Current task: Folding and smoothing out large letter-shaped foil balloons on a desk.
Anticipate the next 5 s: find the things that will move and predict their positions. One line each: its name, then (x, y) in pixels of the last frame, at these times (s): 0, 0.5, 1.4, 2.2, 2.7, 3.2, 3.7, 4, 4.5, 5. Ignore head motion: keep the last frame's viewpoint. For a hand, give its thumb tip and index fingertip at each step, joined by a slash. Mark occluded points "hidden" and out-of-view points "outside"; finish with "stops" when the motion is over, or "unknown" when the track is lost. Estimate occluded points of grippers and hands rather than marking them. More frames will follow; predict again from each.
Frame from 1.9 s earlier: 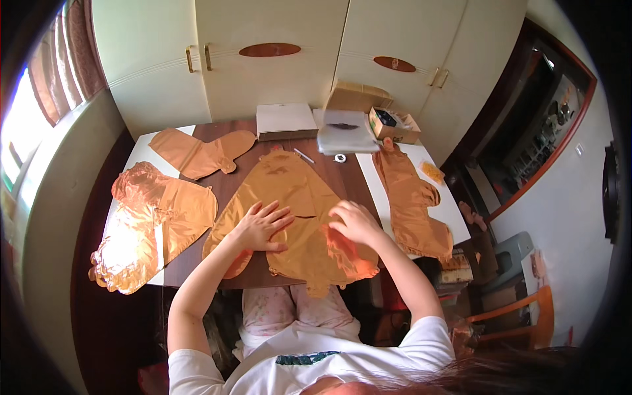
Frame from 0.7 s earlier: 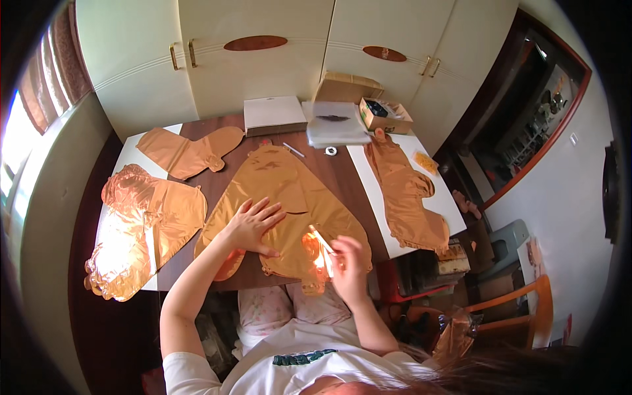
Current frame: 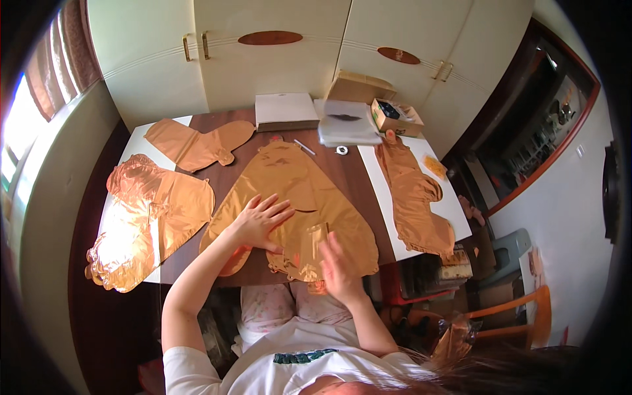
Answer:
left hand: (279, 251)/(292, 209) (276, 248)/(292, 208) (275, 251)/(293, 209) (275, 236)/(293, 208) (284, 232)/(292, 209) (286, 243)/(293, 208) (284, 247)/(293, 208) unknown
right hand: (315, 270)/(313, 250) (314, 265)/(319, 244) (317, 230)/(317, 224) (308, 227)/(309, 224) (308, 229)/(309, 224) (308, 229)/(309, 225) (315, 253)/(318, 235) (317, 259)/(320, 235) (324, 272)/(323, 228) (328, 277)/(324, 228)

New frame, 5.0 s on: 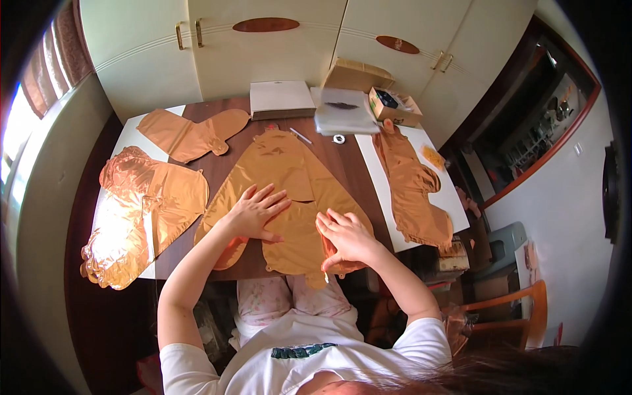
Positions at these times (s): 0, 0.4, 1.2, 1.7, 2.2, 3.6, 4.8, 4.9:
right hand: (325, 269)/(321, 219) (318, 237)/(319, 223) (323, 264)/(324, 216) (350, 240)/(364, 231) (361, 252)/(370, 239) (313, 241)/(313, 229) (343, 243)/(359, 234) (345, 243)/(360, 238)

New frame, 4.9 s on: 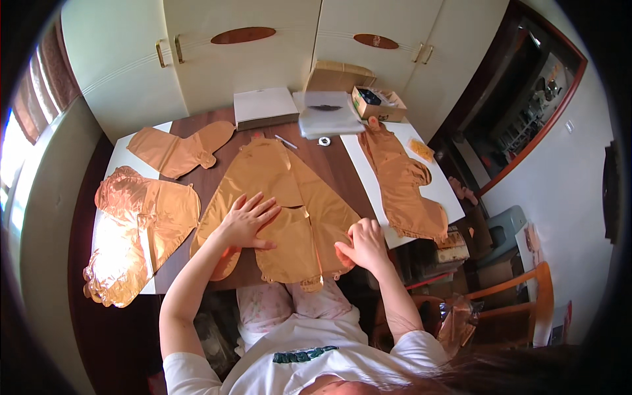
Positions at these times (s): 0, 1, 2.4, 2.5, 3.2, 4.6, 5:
right hand: (339, 244)/(353, 237) (297, 262)/(295, 249) (298, 268)/(295, 246) (298, 268)/(294, 246) (313, 266)/(306, 224) (304, 254)/(297, 220) (295, 260)/(289, 224)

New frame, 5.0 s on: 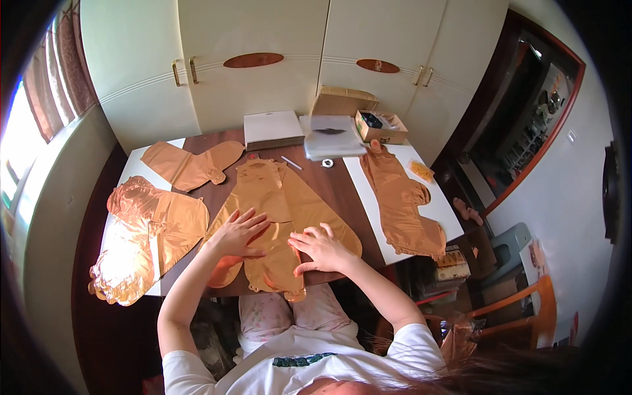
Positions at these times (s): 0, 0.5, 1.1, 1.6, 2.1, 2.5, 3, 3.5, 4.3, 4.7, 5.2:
right hand: (296, 273)/(292, 240) (303, 257)/(305, 231) (349, 231)/(352, 221) (305, 241)/(301, 223) (270, 250)/(263, 237) (263, 255)/(257, 246) (325, 241)/(307, 239) (325, 246)/(307, 243) stops

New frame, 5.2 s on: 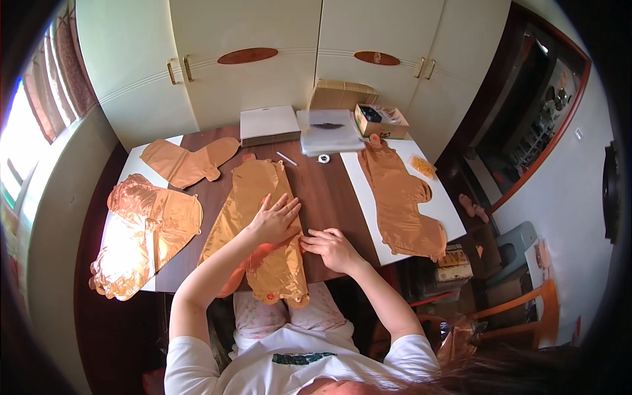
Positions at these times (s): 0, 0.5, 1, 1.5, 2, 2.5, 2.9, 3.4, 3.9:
left hand: (298, 229)/(297, 203) (298, 242)/(298, 233) (295, 223)/(293, 211) (298, 219)/(294, 208) (293, 206)/(290, 194) (295, 210)/(288, 175) (296, 220)/(287, 172) stops

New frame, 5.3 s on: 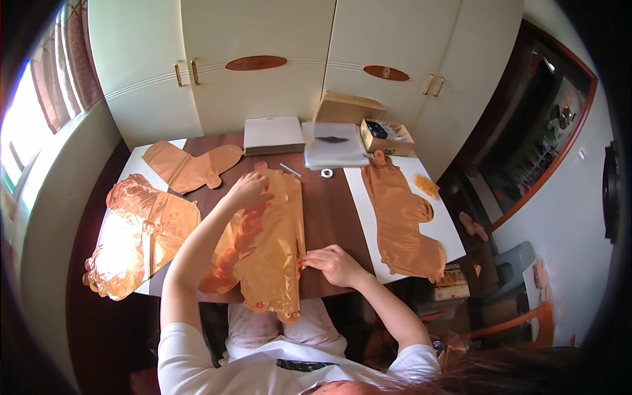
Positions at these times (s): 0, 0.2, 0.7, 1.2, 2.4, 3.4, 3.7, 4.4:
copper foil letter A balloon: (262, 235) (264, 238) (264, 242) (269, 241) stops
left hand: (271, 199)/(263, 187) (244, 237)/(239, 224) (241, 264)/(238, 241) (253, 262)/(248, 238) (264, 260)/(261, 234) (317, 310)/(317, 282) (321, 313)/(318, 282) (323, 319)/(318, 283)
right hand: (321, 265)/(305, 263) (320, 266)/(310, 265) (308, 231)/(307, 224) (308, 227)/(308, 222) (298, 248)/(297, 225) (299, 250)/(295, 227) (299, 247)/(296, 226) (299, 204)/(301, 190)

